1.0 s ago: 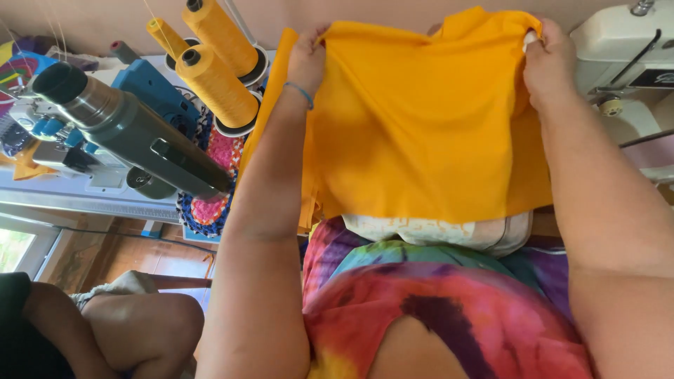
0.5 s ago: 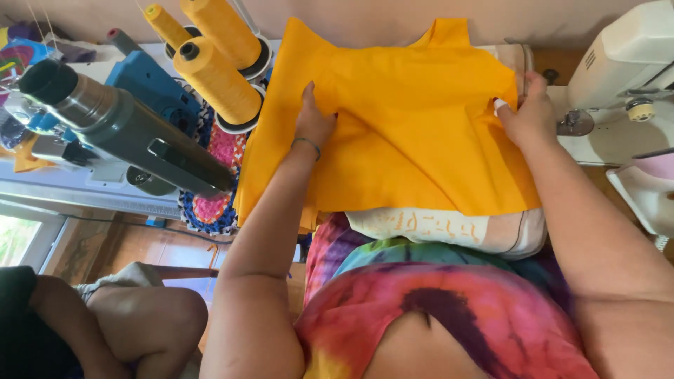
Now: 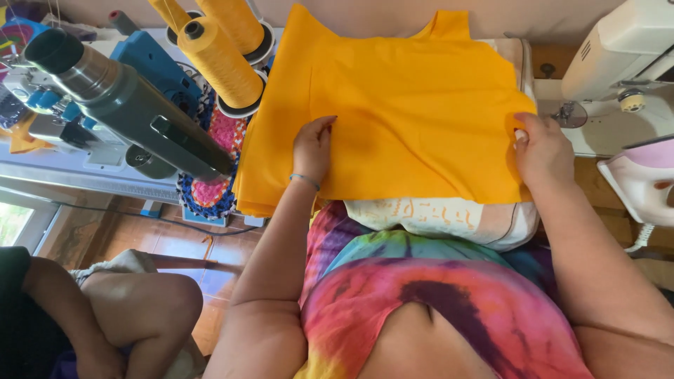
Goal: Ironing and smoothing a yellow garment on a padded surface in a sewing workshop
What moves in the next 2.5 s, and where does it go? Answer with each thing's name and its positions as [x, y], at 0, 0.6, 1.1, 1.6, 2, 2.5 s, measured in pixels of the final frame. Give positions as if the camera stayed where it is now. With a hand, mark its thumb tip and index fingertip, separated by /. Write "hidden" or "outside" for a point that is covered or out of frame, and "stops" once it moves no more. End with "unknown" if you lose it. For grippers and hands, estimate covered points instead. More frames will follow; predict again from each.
white and pink iron: [645, 181] [645, 181] [645, 181] [535, 152] [464, 132] [440, 158]
left hand: [328, 130]/[336, 120] [325, 175]/[327, 163] [324, 191]/[328, 179] [324, 188]/[326, 179] [324, 197]/[331, 188] [326, 196]/[333, 191]
right hand: [522, 135]/[520, 115] [543, 203]/[547, 184] outside unknown

